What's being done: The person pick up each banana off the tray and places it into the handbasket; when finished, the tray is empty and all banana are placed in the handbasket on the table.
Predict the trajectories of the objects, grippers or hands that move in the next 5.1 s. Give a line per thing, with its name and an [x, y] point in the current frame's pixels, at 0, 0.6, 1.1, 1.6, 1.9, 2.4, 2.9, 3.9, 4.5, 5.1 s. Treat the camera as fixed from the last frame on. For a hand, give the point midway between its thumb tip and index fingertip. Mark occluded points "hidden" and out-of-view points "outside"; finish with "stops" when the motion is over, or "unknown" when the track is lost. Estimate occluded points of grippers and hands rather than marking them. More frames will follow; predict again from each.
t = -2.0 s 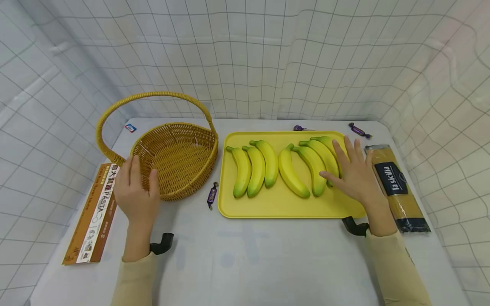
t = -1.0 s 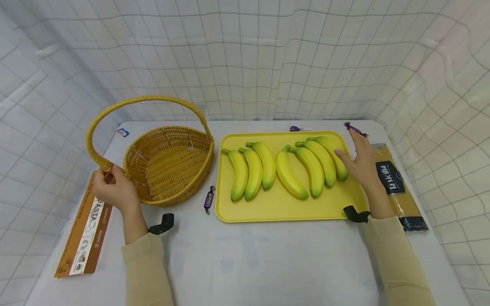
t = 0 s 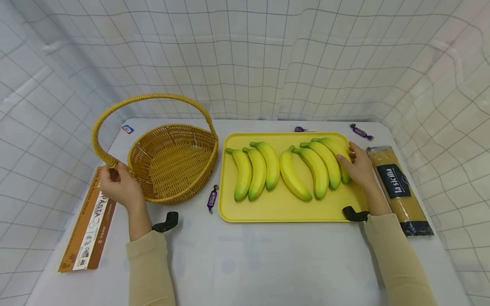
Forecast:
yellow banana with green tips: [339, 153] [340, 153] [339, 153] [340, 145] [327, 139] [281, 135] [220, 138] [175, 132] [179, 135] [180, 143]
right hand: [337, 148] [335, 151] [335, 151] [339, 144] [325, 139] [280, 135] [218, 137] [173, 133] [175, 136] [180, 146]

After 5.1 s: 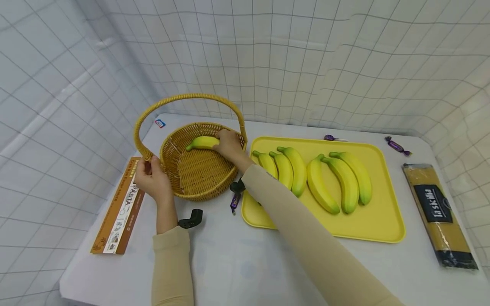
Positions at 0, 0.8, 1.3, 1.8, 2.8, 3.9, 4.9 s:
right hand: [209, 145] [206, 139] [207, 139] [237, 151] [353, 153] [363, 163] [355, 167]

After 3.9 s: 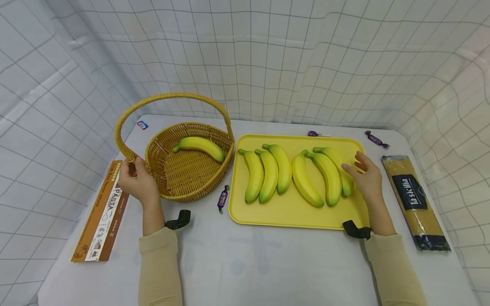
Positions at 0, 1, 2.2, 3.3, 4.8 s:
yellow banana with green tips: [341, 166] [341, 165] [348, 160] [296, 146] [189, 137]
right hand: [344, 157] [337, 162] [345, 159] [293, 145] [185, 136]

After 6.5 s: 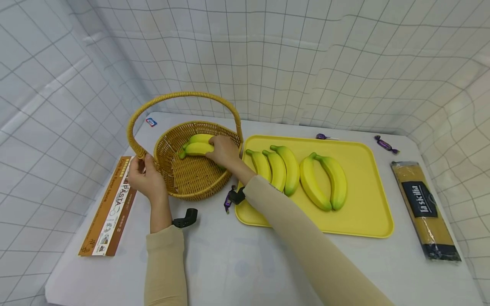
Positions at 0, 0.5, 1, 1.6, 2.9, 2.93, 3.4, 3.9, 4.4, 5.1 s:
right hand: [199, 147] [200, 148] [198, 147] [206, 152] [334, 159] [335, 160] [337, 162] [332, 166] [331, 168] [330, 170]

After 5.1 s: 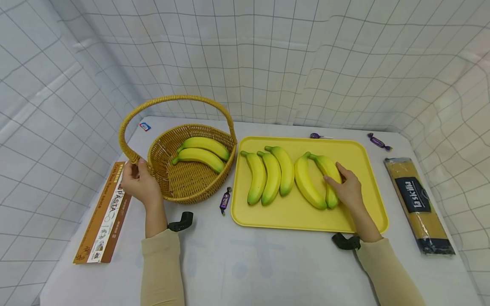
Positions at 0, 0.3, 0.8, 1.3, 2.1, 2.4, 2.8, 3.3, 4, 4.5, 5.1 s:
yellow banana with green tips: [332, 176] [333, 176] [338, 171] [325, 163] [237, 150] [208, 144] [191, 144] [190, 154] [191, 158] [191, 160] [190, 163]
right hand: [325, 169] [327, 169] [333, 166] [318, 157] [228, 144] [199, 138] [182, 140] [181, 150] [180, 156] [180, 158] [180, 161]

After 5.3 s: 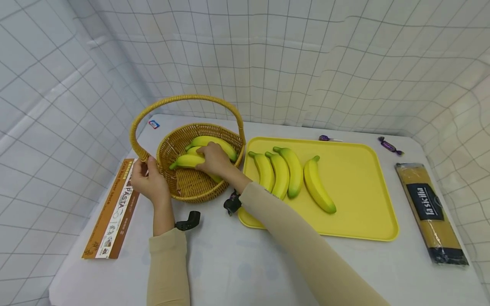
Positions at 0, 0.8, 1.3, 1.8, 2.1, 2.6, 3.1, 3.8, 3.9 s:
right hand: [188, 158] [203, 161] [267, 165] [315, 170] [319, 175] [316, 179] [312, 182] [309, 186] [308, 186]

